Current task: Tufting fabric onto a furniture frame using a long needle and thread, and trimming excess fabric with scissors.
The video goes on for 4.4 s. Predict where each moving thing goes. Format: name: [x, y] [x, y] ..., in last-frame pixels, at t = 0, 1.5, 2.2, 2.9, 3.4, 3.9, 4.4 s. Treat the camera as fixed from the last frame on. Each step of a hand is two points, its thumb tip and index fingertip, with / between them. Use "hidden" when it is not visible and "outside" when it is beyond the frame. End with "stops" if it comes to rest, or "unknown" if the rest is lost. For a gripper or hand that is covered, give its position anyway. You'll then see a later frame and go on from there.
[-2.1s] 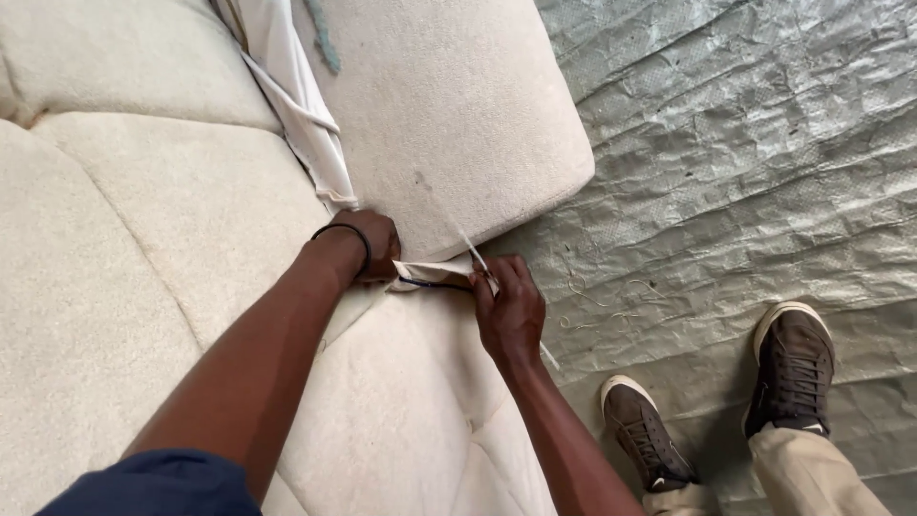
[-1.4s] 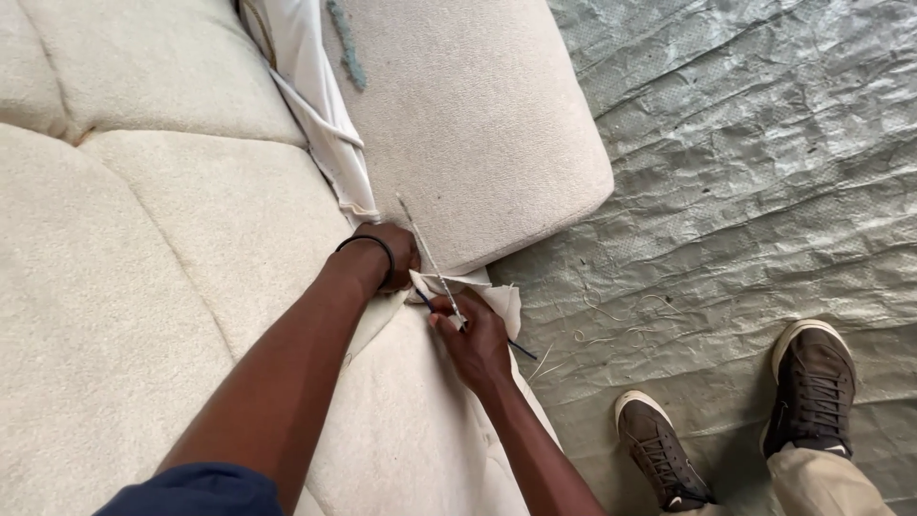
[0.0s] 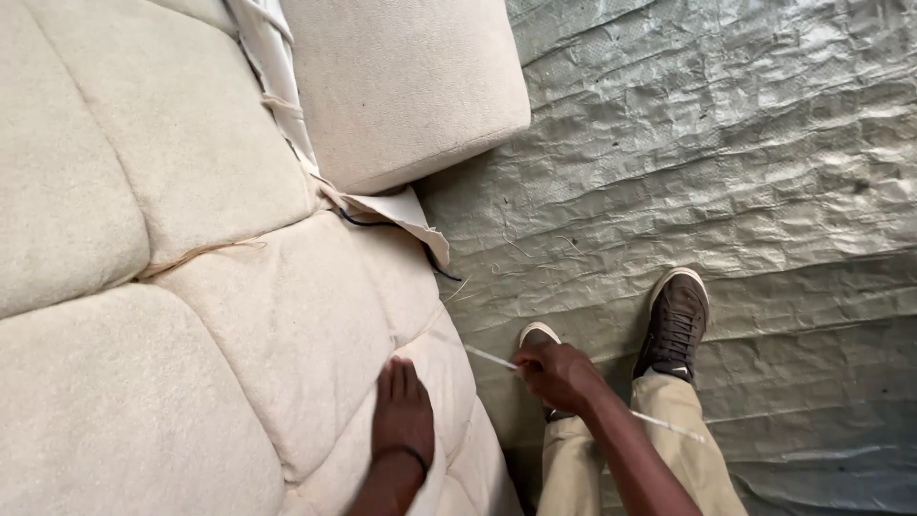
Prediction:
long metal upholstery needle: [562, 387] [544, 408] [551, 383] [521, 366] [543, 347] [532, 348] [525, 343]
left hand: [421, 405]/[414, 375] [430, 403]/[413, 366] [430, 411]/[412, 375] [430, 422]/[406, 374] [438, 429]/[415, 363] [439, 432]/[417, 365] [434, 415]/[419, 363]
right hand: [532, 369]/[513, 371] [507, 382]/[495, 378] [513, 369]/[500, 362] [486, 358]/[461, 342] [503, 344]/[479, 346] [492, 343]/[471, 349] [481, 348]/[464, 346]

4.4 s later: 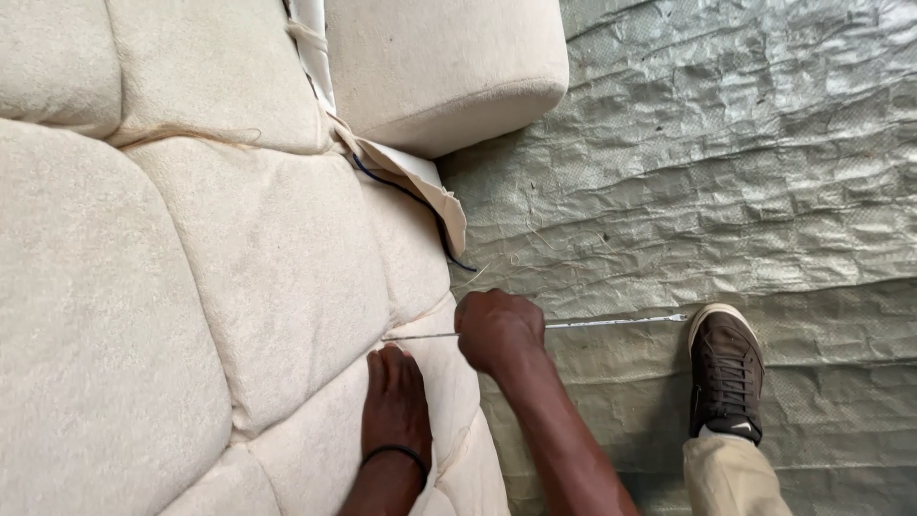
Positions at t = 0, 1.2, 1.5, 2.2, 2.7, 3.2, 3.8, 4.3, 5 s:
long metal upholstery needle: [534, 327] [427, 334] [400, 335] stops
short length of thin tan thread: hidden hidden hidden hidden hidden [492, 361] [465, 317] [435, 332] [453, 325]
left hand: [421, 415]/[410, 352] [516, 450]/[471, 407] [530, 423]/[503, 404] [578, 354]/[600, 403] [581, 401]/[577, 411] [495, 372]/[502, 348] [457, 310]/[462, 311] [433, 334]/[444, 321] [447, 332]/[454, 324]
right hand: [481, 333]/[463, 333] [414, 337]/[413, 333] [612, 259]/[630, 249] [637, 366]/[630, 381] [580, 335]/[577, 335] [489, 365]/[481, 333] [468, 324]/[466, 323] [430, 343]/[431, 343] [443, 336]/[442, 336]

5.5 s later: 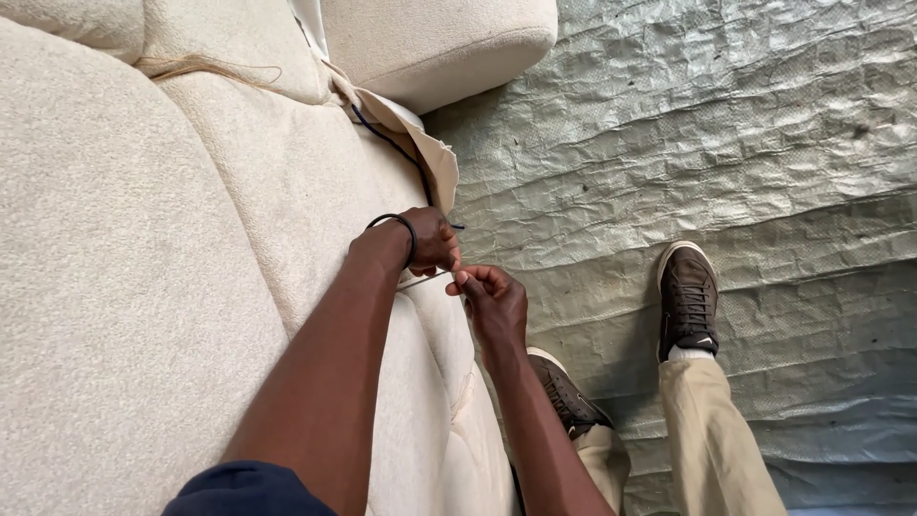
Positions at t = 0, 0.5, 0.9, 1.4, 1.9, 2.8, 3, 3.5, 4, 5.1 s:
short length of thin tan thread: [458, 269] [466, 261] [467, 252] [448, 272] [451, 266] hidden hidden hidden hidden hidden
left hand: [456, 265]/[453, 266] [463, 264]/[462, 265] [464, 253]/[460, 259] [439, 273]/[450, 267] [437, 276]/[447, 271] [435, 156]/[408, 142] [443, 172]/[430, 180] [474, 274]/[485, 279] unknown
right hand: [458, 273]/[456, 272] [464, 265]/[474, 248] [465, 258]/[462, 262] [451, 275]/[443, 280] [449, 271]/[443, 278] [435, 261]/[432, 270] [417, 277]/[418, 287] [494, 336]/[479, 317] unknown

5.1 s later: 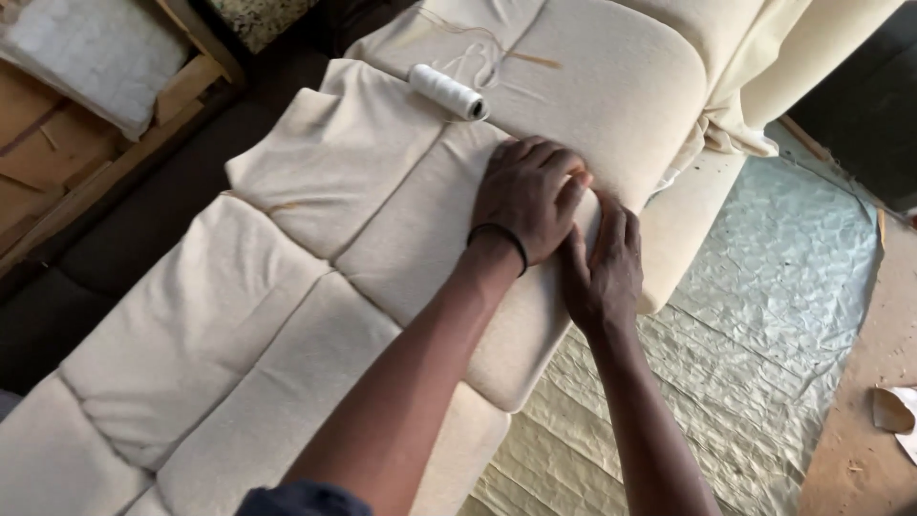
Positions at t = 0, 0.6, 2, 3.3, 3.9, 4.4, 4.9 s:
left hand: [587, 179]/[579, 174] [423, 251]/[426, 258] [346, 127]/[344, 134] [346, 182]/[343, 199] [382, 244]/[390, 245] [420, 264]/[419, 269] [442, 290]/[443, 299]
right hand: [570, 227]/[595, 192] [336, 319]/[357, 292] [344, 163]/[425, 160] [221, 185]/[231, 156] [366, 229]/[380, 220] [412, 271]/[420, 267] [432, 275]/[445, 280]

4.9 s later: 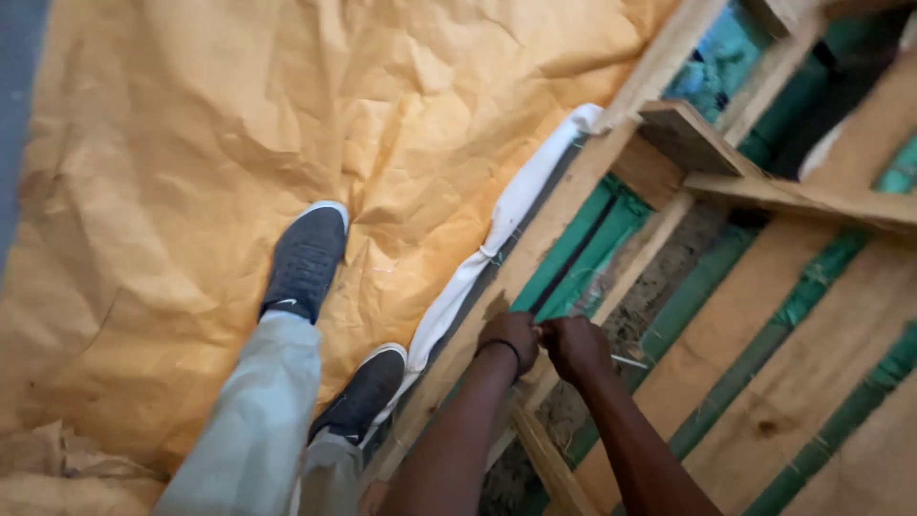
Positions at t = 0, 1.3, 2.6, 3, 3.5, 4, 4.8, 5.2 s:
long metal upholstery needle: [625, 361] [483, 242] outside hidden outside hidden hidden hidden
left hand: [545, 330]/[537, 335] [303, 93]/[348, 116] outside/[818, 249] unknown
right hand: [550, 334]/[562, 324] [487, 249]/[480, 249] outside/[776, 476] unknown

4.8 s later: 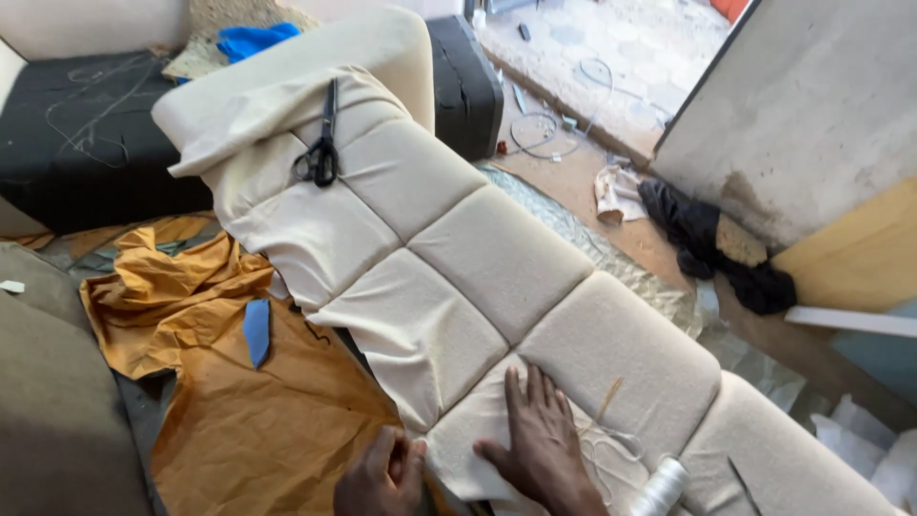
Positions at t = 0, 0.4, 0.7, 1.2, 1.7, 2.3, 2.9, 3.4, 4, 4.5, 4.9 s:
large black scissors: [325, 142] [325, 142] [325, 142] [325, 142] [325, 142] [325, 142] [325, 142] [325, 142] [325, 142] [350, 123] [386, 174]
left hand: [425, 443]/[411, 462] [469, 348]/[475, 319] [443, 307]/[458, 299] [343, 225]/[348, 194] [315, 179]/[318, 156] [295, 126]/[305, 109] [297, 179]/[315, 168] [339, 215]/[359, 208] [305, 157]/[310, 161] [302, 102]/[314, 105] [296, 95]/[308, 77]
right hand: [477, 437]/[516, 369] [473, 352]/[485, 337] [453, 302]/[458, 296] [362, 260]/[382, 229] [317, 219]/[329, 185] [296, 186]/[321, 183] [345, 202]/[349, 189] [376, 249]/[395, 240] [334, 142]/[357, 126] [331, 126]/[353, 121] [366, 180]/[387, 163]

